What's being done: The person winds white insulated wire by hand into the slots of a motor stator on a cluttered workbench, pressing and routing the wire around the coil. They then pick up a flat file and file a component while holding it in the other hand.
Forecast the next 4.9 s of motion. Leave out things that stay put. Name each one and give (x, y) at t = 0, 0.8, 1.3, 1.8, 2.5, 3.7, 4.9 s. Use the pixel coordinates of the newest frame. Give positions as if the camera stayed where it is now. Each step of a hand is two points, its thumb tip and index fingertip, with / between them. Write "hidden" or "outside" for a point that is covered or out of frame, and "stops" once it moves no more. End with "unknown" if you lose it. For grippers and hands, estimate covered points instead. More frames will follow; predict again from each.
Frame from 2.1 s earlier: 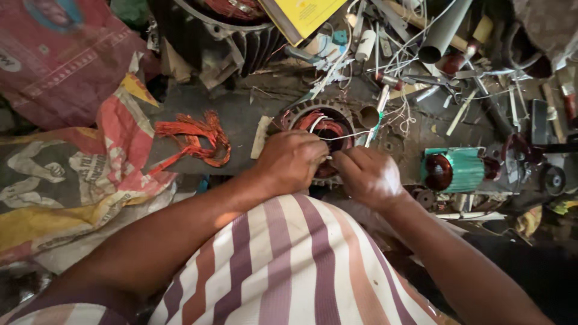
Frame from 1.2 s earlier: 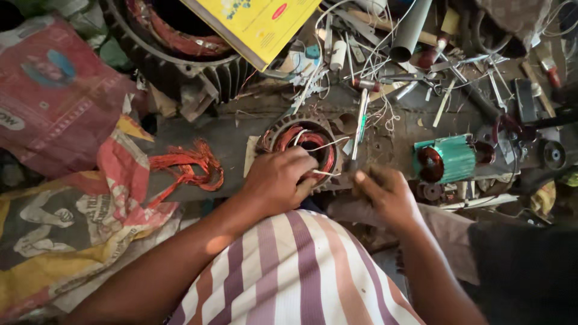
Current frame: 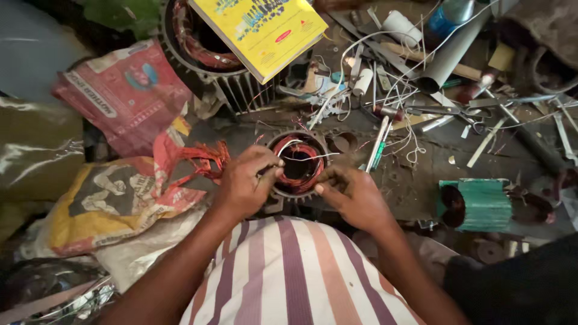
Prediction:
white insulated lead wire: (279, 153) (261, 153) (260, 160) (255, 158) (254, 157) (254, 159) (251, 154)
left hand: (278, 170)/(278, 163) (269, 137)/(264, 132) (264, 143)/(267, 139) (268, 149)/(266, 144) (246, 173)/(255, 160) (247, 176)/(248, 167) (244, 163)/(246, 154)
right hand: (318, 189)/(322, 185) (270, 195)/(276, 184) (257, 180)/(264, 171) (249, 174)/(255, 160) (259, 178)/(267, 169) (257, 193)/(259, 182) (156, 302)/(169, 276)

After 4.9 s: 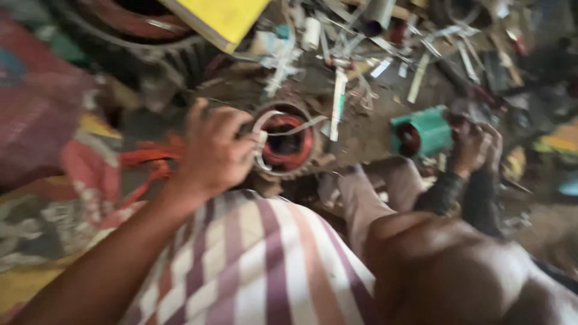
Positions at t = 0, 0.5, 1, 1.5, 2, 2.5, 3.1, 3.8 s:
white insulated lead wire: (259, 138) (261, 139) (263, 141) (264, 141) (270, 144) (268, 148) (265, 136) (257, 145)
left hand: (254, 151)/(254, 139) (257, 156)/(256, 145) (261, 164)/(258, 145) (251, 146)/(259, 132) (272, 127)/(266, 107) (267, 121)/(262, 116) (259, 131)/(260, 121) (252, 149)/(264, 131)

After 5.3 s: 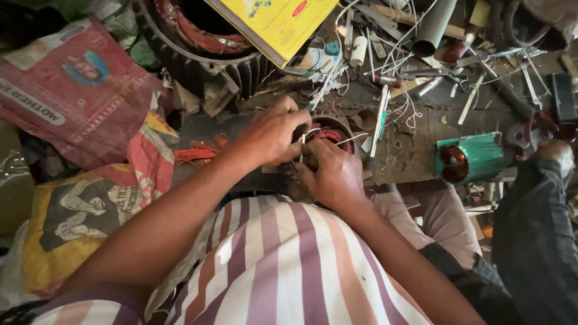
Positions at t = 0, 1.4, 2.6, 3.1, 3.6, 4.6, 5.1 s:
white insulated lead wire: (303, 144) (302, 149) (319, 149) (318, 148) (316, 150) (318, 152) (313, 145)
left hand: (301, 148)/(304, 129) (299, 174)/(288, 169) (331, 156)/(316, 156) (325, 159)/(312, 160) (317, 163)/(309, 158) (307, 166)/(322, 148) (307, 166)/(299, 162)
right hand: (297, 166)/(308, 153) (330, 160)/(324, 149) (332, 144)/(323, 126) (331, 144)/(324, 137) (329, 144)/(325, 134) (340, 187)/(339, 179) (342, 187)/(337, 180)

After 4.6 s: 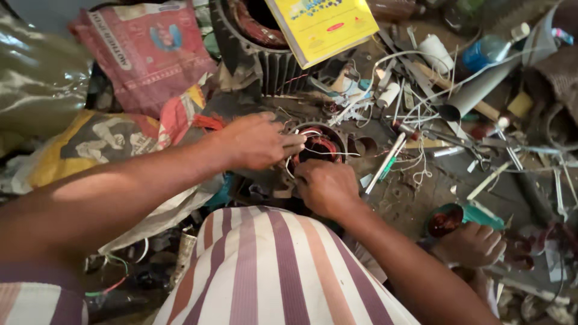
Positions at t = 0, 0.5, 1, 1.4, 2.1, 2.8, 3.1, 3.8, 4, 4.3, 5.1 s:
white insulated lead wire: (293, 149) (291, 141) (288, 133) (289, 132) (278, 132) (281, 131) (281, 132) (290, 141) stops
left hand: (277, 155)/(297, 147) (276, 154)/(272, 149) (267, 153)/(263, 150) (269, 152)/(267, 149) (274, 143)/(265, 127) (270, 151)/(271, 147) (270, 161)/(269, 151) (283, 126)/(273, 134) (282, 125)/(276, 123) (275, 122)/(270, 124) (287, 131)/(290, 116)
right hand: (295, 183)/(299, 176) (298, 185)/(297, 178) (283, 177)/(301, 167) (287, 172)/(302, 160) (277, 167)/(298, 143) (278, 154)/(285, 128) (274, 163)/(285, 130) (334, 190)/(344, 182) (334, 179)/(341, 169) (317, 159)/(321, 149) (294, 128)/(295, 115)

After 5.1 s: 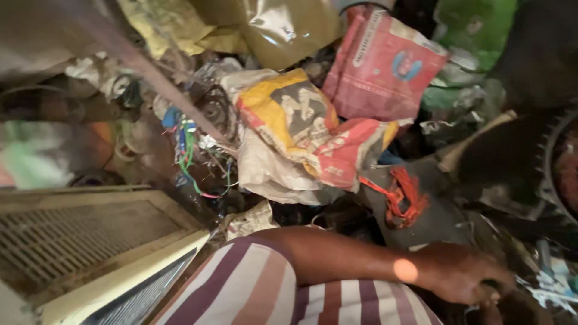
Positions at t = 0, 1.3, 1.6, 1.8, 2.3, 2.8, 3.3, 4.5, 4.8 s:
yellow and red printed sack: (307, 122) hidden outside stops
white woven sack with red and green label: (266, 167) (266, 167) (266, 167) (282, 130) (303, 72) (292, 92) (297, 90) (290, 99) (290, 99)
right hand: (494, 296)/(504, 285) outside/(480, 323) outside outside outside/(487, 319) (472, 306)/(484, 305) (457, 301)/(467, 310) (412, 264)/(427, 263) (397, 238)/(408, 236)

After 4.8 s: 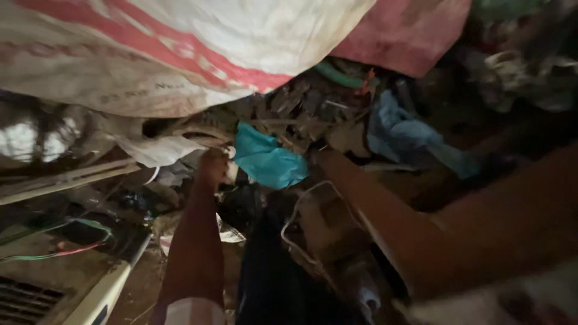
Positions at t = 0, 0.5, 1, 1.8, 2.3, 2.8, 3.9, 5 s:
long thin white strip: hidden hidden (203, 172) (216, 202) hidden hidden hidden hidden
left hand: (233, 154)/(229, 155) (224, 168)/(218, 169) (220, 188)/(213, 186) (221, 205)/(223, 206) unknown
right hand: (439, 309)/(456, 297) (449, 311)/(463, 297) (480, 311)/(496, 297) outside/(510, 322) unknown

